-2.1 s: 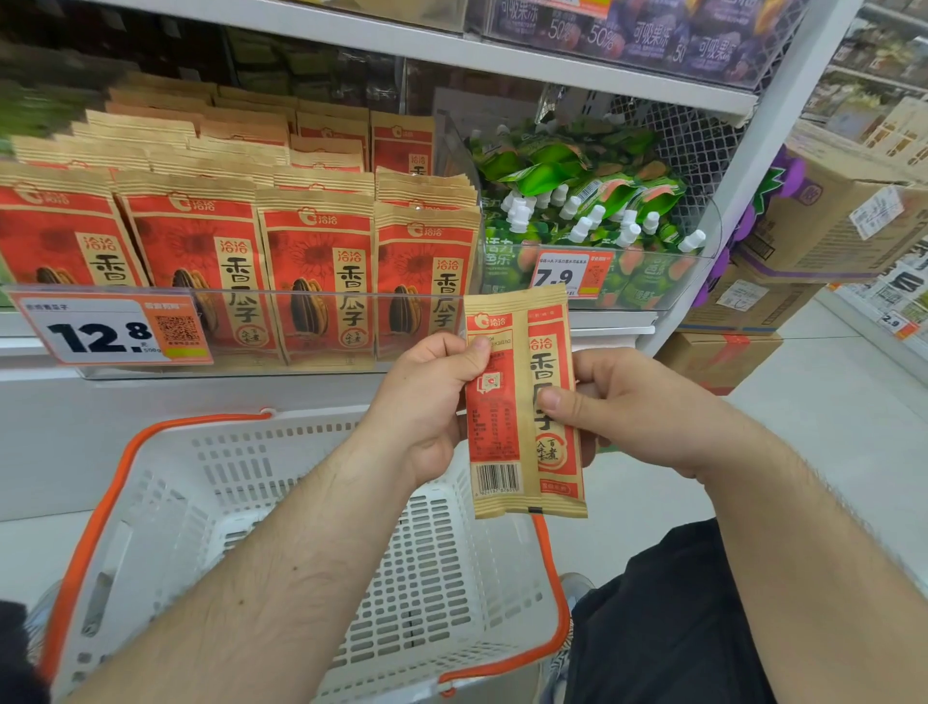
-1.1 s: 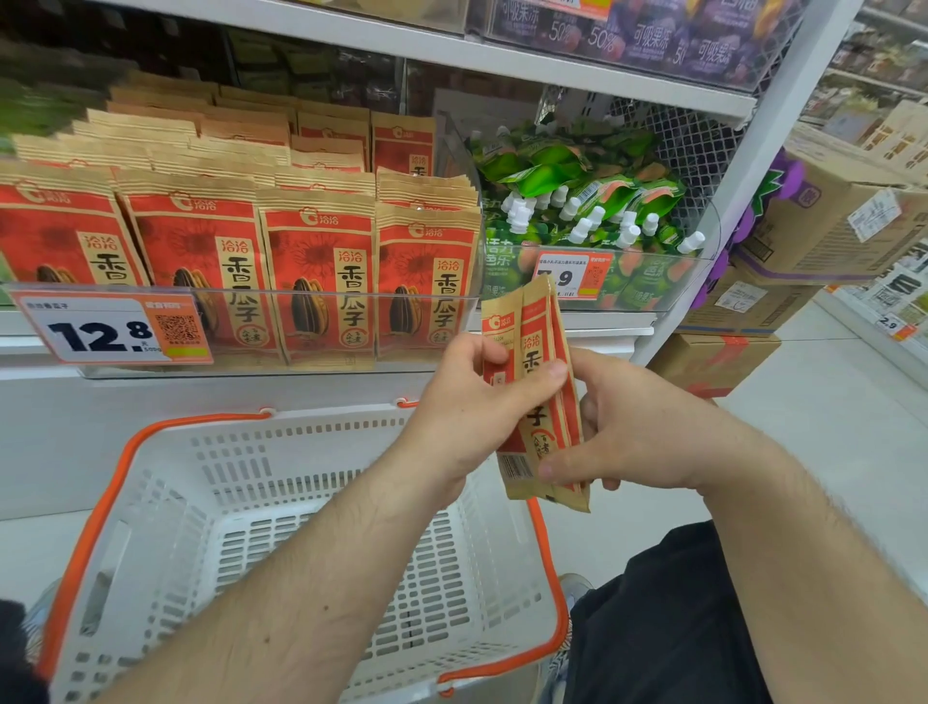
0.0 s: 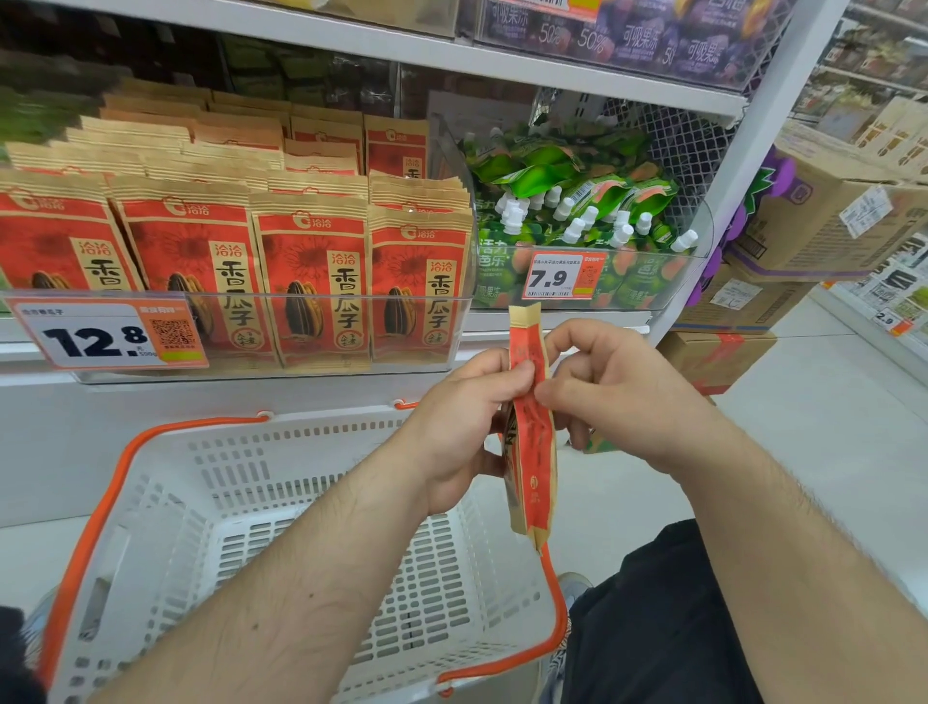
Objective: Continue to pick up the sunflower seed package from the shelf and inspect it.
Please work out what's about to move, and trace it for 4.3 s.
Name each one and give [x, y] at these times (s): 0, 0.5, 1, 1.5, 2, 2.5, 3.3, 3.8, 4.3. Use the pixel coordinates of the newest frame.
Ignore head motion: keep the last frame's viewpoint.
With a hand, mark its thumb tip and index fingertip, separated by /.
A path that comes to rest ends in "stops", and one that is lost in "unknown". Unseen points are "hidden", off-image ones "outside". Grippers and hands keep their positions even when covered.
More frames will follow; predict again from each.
red and tan sunflower seed packet: [531, 424] [516, 410] [520, 413] [516, 410] [533, 382] [532, 371] [547, 334] [536, 111] [440, 117]
left hand: [532, 363]/[549, 378] [514, 354]/[528, 372] [511, 354]/[523, 374] [517, 344]/[536, 351] [527, 378]/[529, 385] [515, 383]/[503, 392] [502, 333]/[501, 319] [431, 88]/[395, 44] [447, 205]/[422, 181]
right hand: [534, 386]/[537, 379] [534, 475]/[499, 380] [536, 493]/[482, 377] [513, 433]/[516, 314] [526, 336]/[534, 338] [556, 311]/[540, 332] [598, 300]/[590, 332] [579, 173]/[570, 155] [486, 118]/[486, 120]

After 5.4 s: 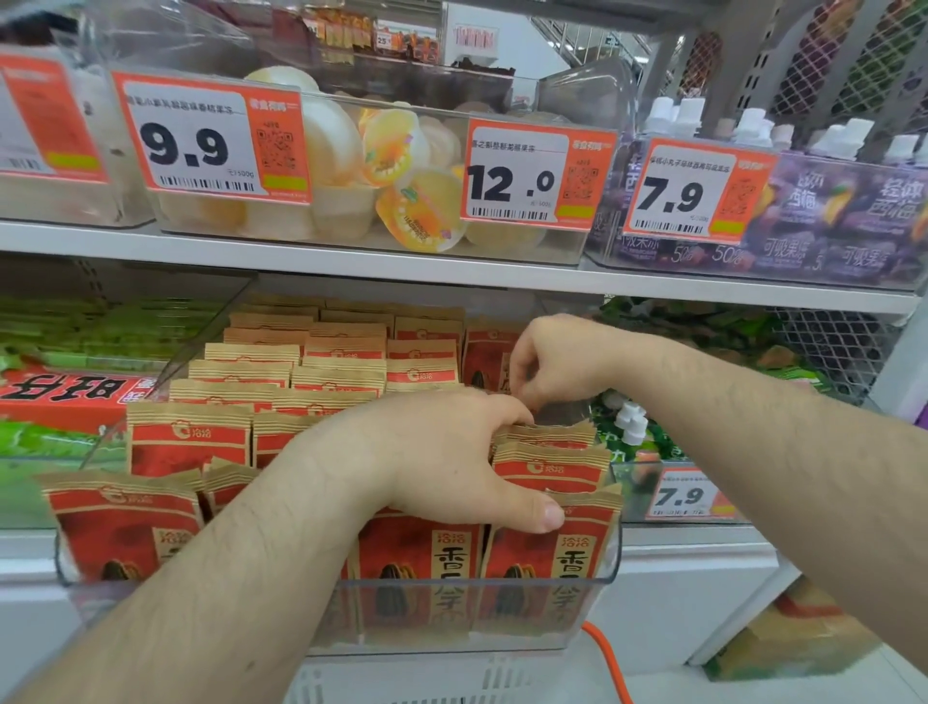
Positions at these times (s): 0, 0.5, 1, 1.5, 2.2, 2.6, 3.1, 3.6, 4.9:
red and tan sunflower seed packet: hidden hidden [531, 406] [631, 295] [916, 601] outside outside outside outside
left hand: [574, 513]/[549, 415] [573, 513]/[549, 416] [567, 511]/[535, 397] [715, 404]/[644, 293] [899, 496]/[900, 471] [719, 633]/[739, 641] [702, 696]/outside [671, 678]/[686, 672] [655, 668]/[672, 662]
right hand: [516, 399]/[512, 398] [491, 355]/[497, 352] [533, 413]/[524, 414] [645, 265]/[657, 295] outside [802, 613]/[777, 669] [800, 622]/[766, 688] [748, 687]/outside outside

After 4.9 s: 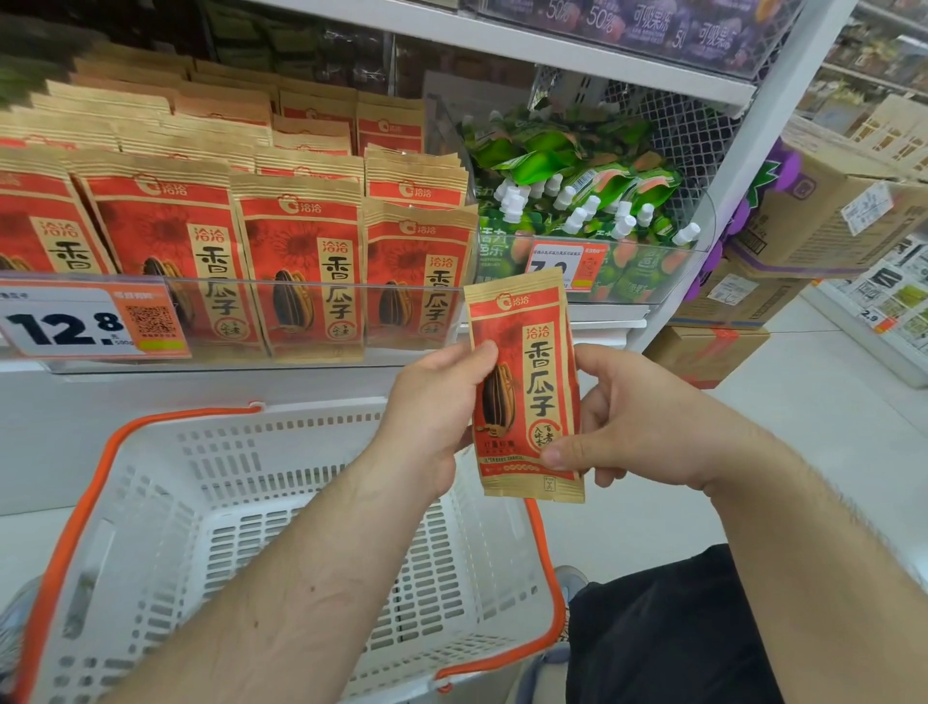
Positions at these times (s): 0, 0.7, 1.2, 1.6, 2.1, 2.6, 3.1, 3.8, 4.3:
red and tan sunflower seed packet: [525, 386] [541, 404] [546, 428] [540, 419] [527, 411] [526, 410] [562, 399] [555, 414] [548, 405]
left hand: [495, 341]/[510, 343] [564, 392]/[526, 372] [549, 369]/[535, 385] [535, 366]/[528, 382] [520, 356]/[527, 372] [517, 352]/[537, 372] [518, 343]/[542, 357] [528, 369]/[518, 382] [517, 363]/[514, 374]
right hand: [535, 456]/[529, 383] [562, 330]/[552, 371] [565, 356]/[560, 381] [552, 377]/[553, 383] [538, 463]/[518, 383] [530, 461]/[518, 346] [547, 384]/[547, 373] [597, 322]/[575, 372] [557, 374]/[552, 411]

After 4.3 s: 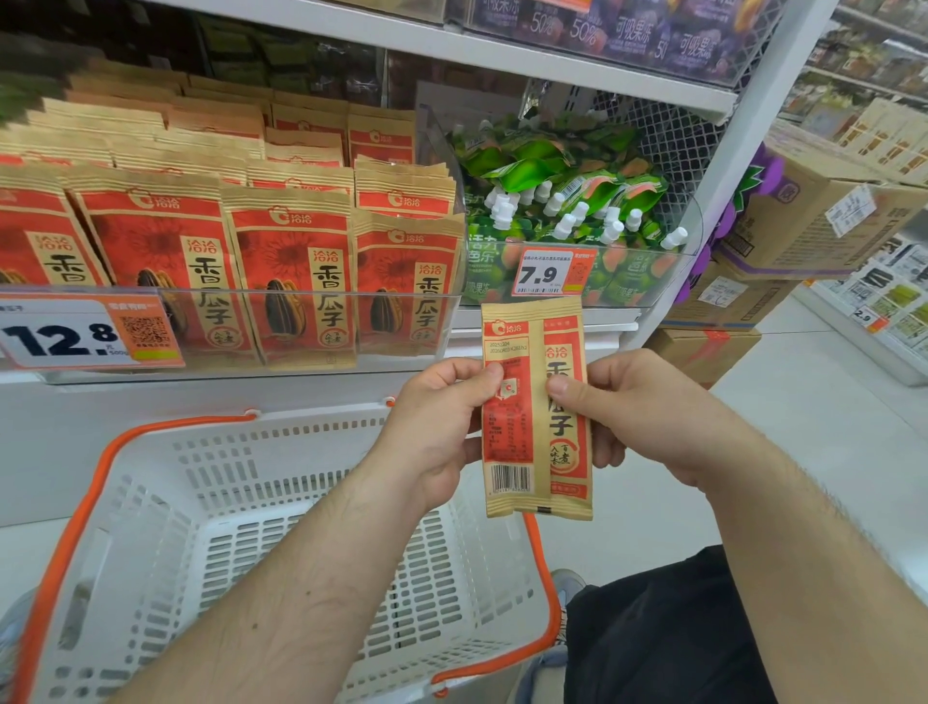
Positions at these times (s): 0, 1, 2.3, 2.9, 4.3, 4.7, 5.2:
red and tan sunflower seed packet: [536, 408] [528, 395] [532, 443] [523, 430] [536, 424] [539, 397] [537, 397]
left hand: [506, 367]/[503, 378] [492, 362]/[481, 356] [537, 387]/[525, 401] [527, 377]/[523, 381] [558, 459]/[521, 431] [563, 465]/[531, 441] [538, 462]/[523, 441]
right hand: [545, 377]/[541, 414] [532, 456]/[529, 397] [541, 374]/[544, 410] [529, 442]/[545, 467] [563, 404]/[547, 423] [549, 401]/[539, 431] [552, 351]/[544, 394]

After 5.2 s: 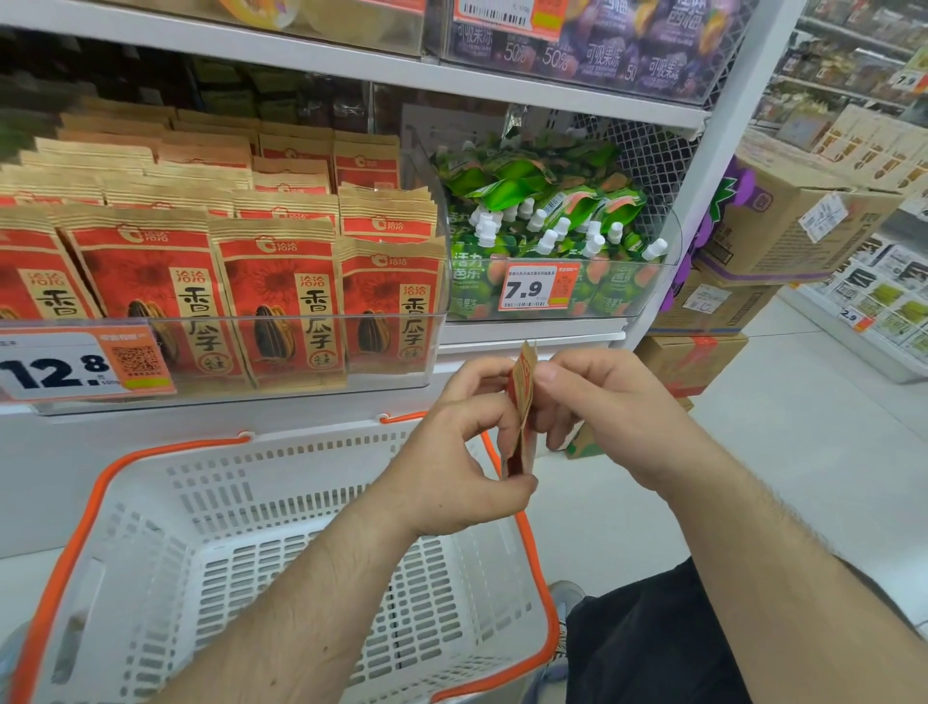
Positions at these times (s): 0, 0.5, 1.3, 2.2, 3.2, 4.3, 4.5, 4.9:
red and tan sunflower seed packet: [522, 411] [506, 429] [496, 128] [371, 194] [365, 184] stops
red and tan sunflower seed packet: hidden hidden hidden hidden [396, 186] [529, 223] [538, 315] [524, 400]
left hand: [526, 475]/[511, 455] [508, 438]/[526, 387] [401, 105]/[392, 79] [400, 228]/[395, 207] [386, 214]/[376, 215] [505, 135]/[526, 126] [504, 230]/[476, 216] [496, 316]/[510, 332]
right hand: [534, 367]/[529, 408] [523, 365]/[519, 363] [564, 170]/[551, 155] [394, 186]/[397, 206] [388, 92]/[378, 162] [575, 127]/[569, 184] [580, 214]/[570, 267] [561, 296]/[538, 338]

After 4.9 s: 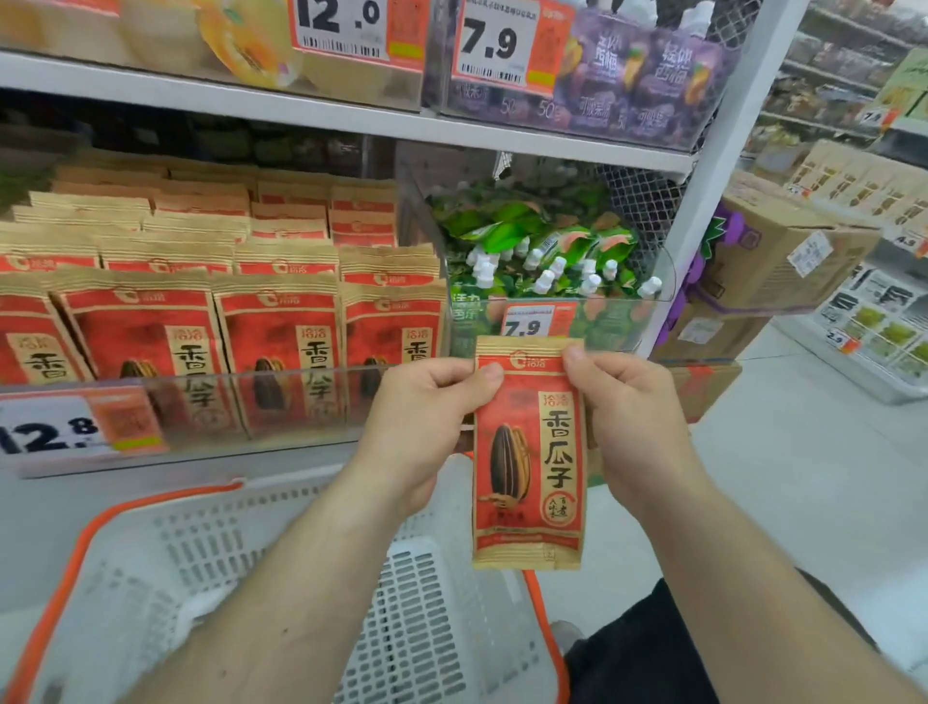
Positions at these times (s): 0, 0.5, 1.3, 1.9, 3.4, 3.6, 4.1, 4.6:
red and tan sunflower seed packet: [529, 453] [526, 449] [516, 438] [515, 437] [521, 477] [510, 464] [514, 464] [517, 456]
left hand: [499, 367]/[514, 385] [505, 401]/[512, 409] [491, 393]/[489, 400] [485, 393]/[491, 400] [515, 422]/[511, 443] [501, 409]/[501, 431] [500, 410]/[502, 433] [497, 400]/[512, 405]
right hand: [563, 345]/[541, 387] [556, 371]/[546, 416] [536, 443]/[527, 445] [532, 470]/[523, 434] [523, 442]/[537, 458] [522, 511]/[540, 472] [541, 515]/[524, 456] [503, 498]/[510, 404]

